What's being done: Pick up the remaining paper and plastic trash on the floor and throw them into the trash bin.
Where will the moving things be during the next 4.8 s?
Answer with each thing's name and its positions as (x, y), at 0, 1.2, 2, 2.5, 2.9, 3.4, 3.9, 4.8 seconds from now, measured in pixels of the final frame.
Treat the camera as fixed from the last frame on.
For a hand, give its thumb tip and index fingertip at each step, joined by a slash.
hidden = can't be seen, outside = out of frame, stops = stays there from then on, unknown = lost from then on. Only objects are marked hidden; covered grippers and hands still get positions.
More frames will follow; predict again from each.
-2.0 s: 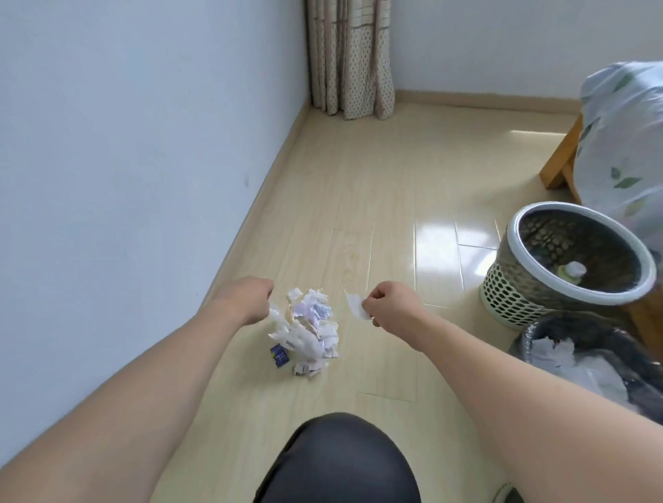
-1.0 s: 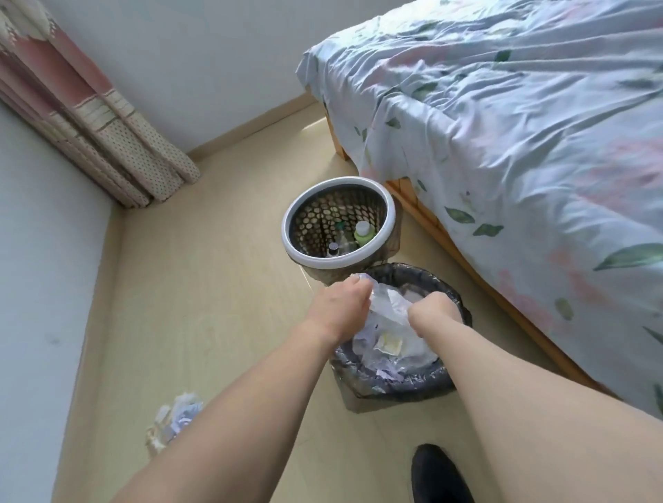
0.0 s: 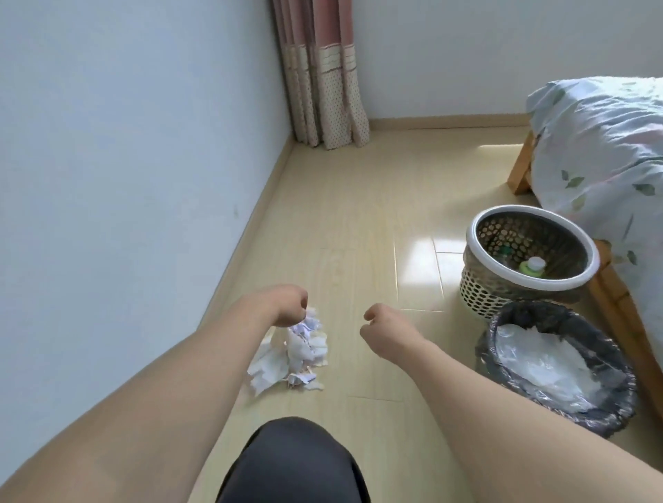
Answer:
folded white tissue piece: (267, 365) (261, 358) (287, 307) (499, 303) (551, 359) hidden hidden hidden
torn white tissue piece: (298, 349) (287, 338) (343, 308) (526, 320) (577, 367) hidden hidden hidden
small white tissue scrap: hidden hidden hidden (351, 265) (351, 265) (351, 265) (351, 265) (338, 272)
left hand: (299, 308)/(302, 308) (255, 370)/(250, 377) (282, 309)/(279, 316) (471, 292)/(466, 300) (537, 337)/(531, 340) (422, 287)/(418, 292) (276, 300)/(279, 304) (281, 304)/(280, 306)
right hand: (370, 325)/(367, 312) (311, 342)/(311, 346) (366, 309)/(365, 314) (533, 330)/(526, 335) (590, 360)/(590, 364) (499, 316)/(500, 309) (359, 287)/(360, 280) (340, 273)/(339, 271)

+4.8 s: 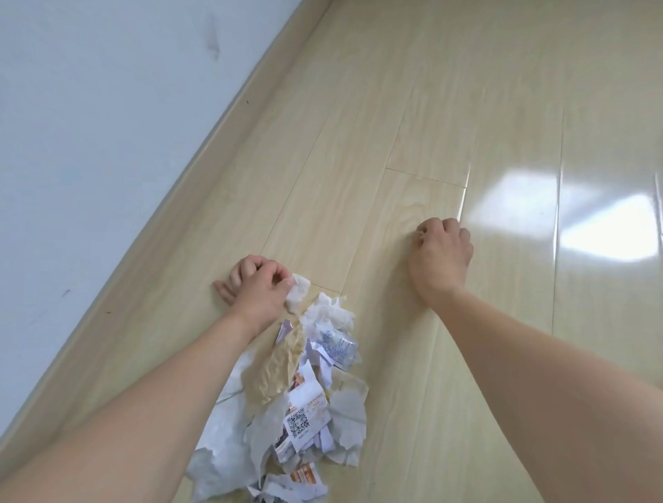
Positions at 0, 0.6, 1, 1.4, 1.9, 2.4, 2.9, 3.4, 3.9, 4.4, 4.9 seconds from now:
small white tissue scrap: (421, 234) (367, 358) (523, 392) hidden hidden hidden hidden hidden hidden hidden hidden
small square white paper scrap: (297, 289) (296, 285) (365, 272) hidden hidden hidden hidden hidden hidden hidden hidden
embossed white tissue: (236, 380) (236, 380) (236, 380) (236, 380) (236, 380) (236, 380) (236, 380) (236, 380) (236, 380) (216, 375) (212, 372)
tan paper piece: (280, 363) (280, 363) (280, 363) (280, 363) (280, 363) (280, 363) (280, 363) (280, 363) (280, 363) (253, 372) (233, 368)
left hand: (286, 276)/(284, 282) (282, 272)/(284, 277) (344, 260)/(351, 268) unknown
right hand: (427, 239)/(423, 231) (375, 367)/(366, 362) (535, 381)/(512, 392) unknown

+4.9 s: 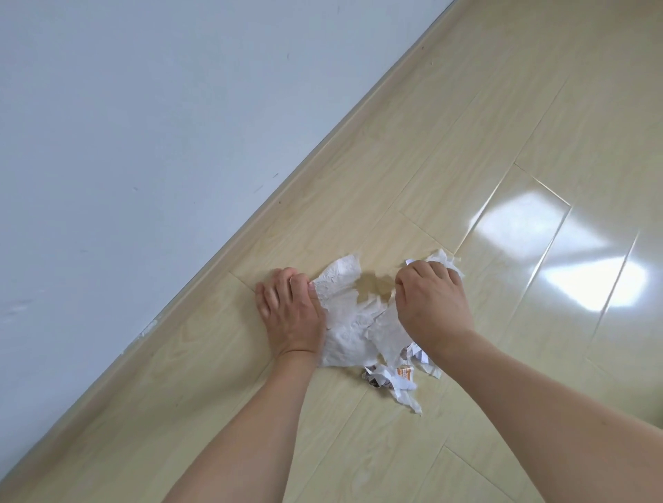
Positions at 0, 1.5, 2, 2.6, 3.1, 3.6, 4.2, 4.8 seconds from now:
embossed white tissue: (336, 280) hidden outside outside hidden hidden hidden hidden
tan paper piece: (377, 284) outside outside outside stops
large white tissue: (347, 332) (347, 332) (347, 332) (347, 332) (347, 332) (347, 332) (351, 345) (408, 359)
ragged white tissue: (388, 332) (388, 332) (388, 332) (388, 332) (388, 332) (395, 329) (393, 333) (530, 354)
right hand: (405, 284)/(400, 286) outside outside outside (599, 472)/(561, 416) (412, 358)/(418, 373) (415, 346)/(411, 358) (634, 410)/(612, 419)

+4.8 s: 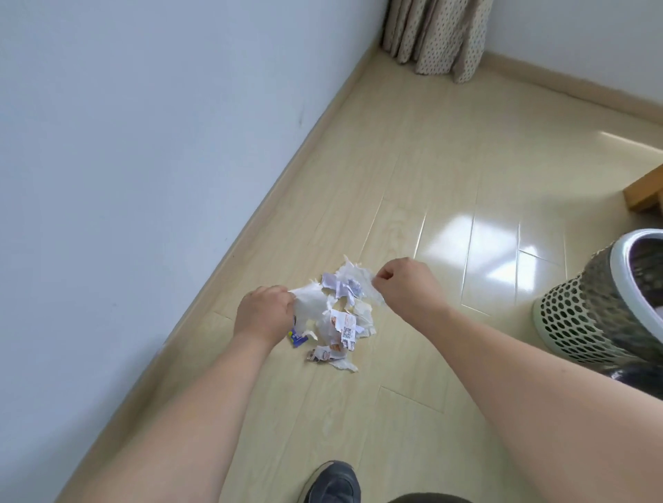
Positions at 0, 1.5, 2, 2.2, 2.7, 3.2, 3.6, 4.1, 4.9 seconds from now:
large white tissue: (309, 305) (592, 343) (651, 387) outside (658, 418) hidden hidden hidden hidden
ragged white tissue: (359, 280) (615, 376) outside outside outside hidden hidden hidden hidden
left hand: (283, 299)/(284, 312) (586, 322)/(589, 323) (659, 347)/(658, 349) outside (655, 464)/(638, 455) (630, 357)/(610, 353) (438, 286)/(426, 278) (272, 318)/(277, 317) (295, 343)/(294, 329)
right hand: (387, 281)/(385, 290) (638, 373)/(640, 377) outside outside outside outside/(648, 365) (518, 330)/(499, 297) (353, 323)/(349, 313) (328, 353)/(323, 351)

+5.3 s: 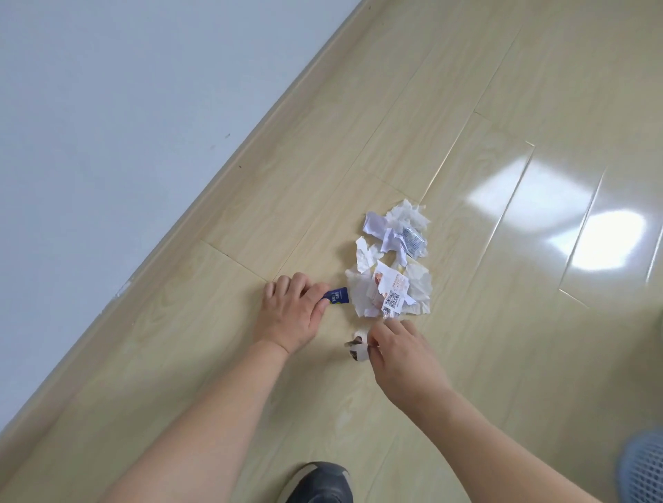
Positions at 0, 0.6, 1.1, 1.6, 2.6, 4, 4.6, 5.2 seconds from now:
small blue sachet: (335, 297) (525, 342) outside stops
crumpled orange-printed paper scrap: (358, 347) outside outside outside outside outside outside hidden
narrow white tissue scrap: (375, 343) (375, 343) (375, 343) (375, 343) (366, 333) outside hidden hidden
white paper strip: (410, 301) (410, 301) hidden hidden (414, 301) outside outside hidden
small crumpled white scrap: hidden hidden hidden hidden hidden (529, 324) (529, 324) (488, 282)
left hand: (322, 300)/(318, 292) (505, 333)/(511, 345) outside (599, 372)/(571, 369) (361, 346)/(370, 344) outside (554, 305)/(558, 309) (412, 315)/(415, 289)
right hand: (375, 336)/(373, 344) outside outside outside (433, 306)/(430, 310) outside outside (494, 300)/(495, 272)

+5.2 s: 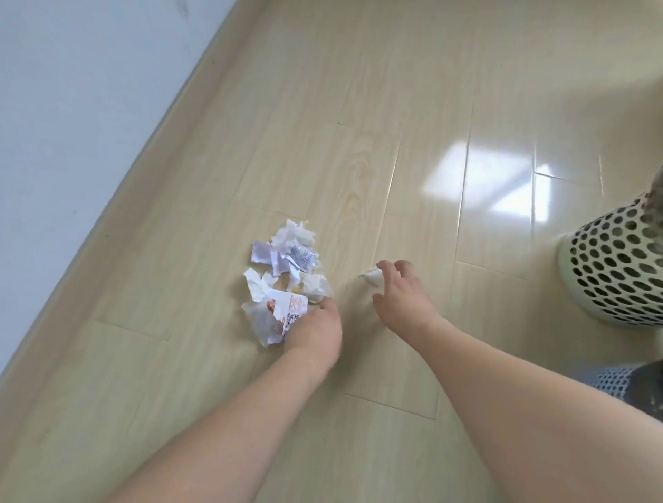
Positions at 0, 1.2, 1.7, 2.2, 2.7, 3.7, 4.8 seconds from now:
paper scrap with QR code: (290, 308) (290, 308) (290, 308) (292, 314) (269, 317) outside hidden
left hand: (316, 330)/(316, 303) outside (310, 349)/(327, 345) (277, 299)/(255, 308) (246, 314)/(252, 317) outside (221, 294)/(235, 301)
right hand: (385, 292)/(382, 265) outside outside/(608, 377) (361, 311)/(358, 289) (328, 282)/(326, 287) outside (392, 308)/(385, 286)

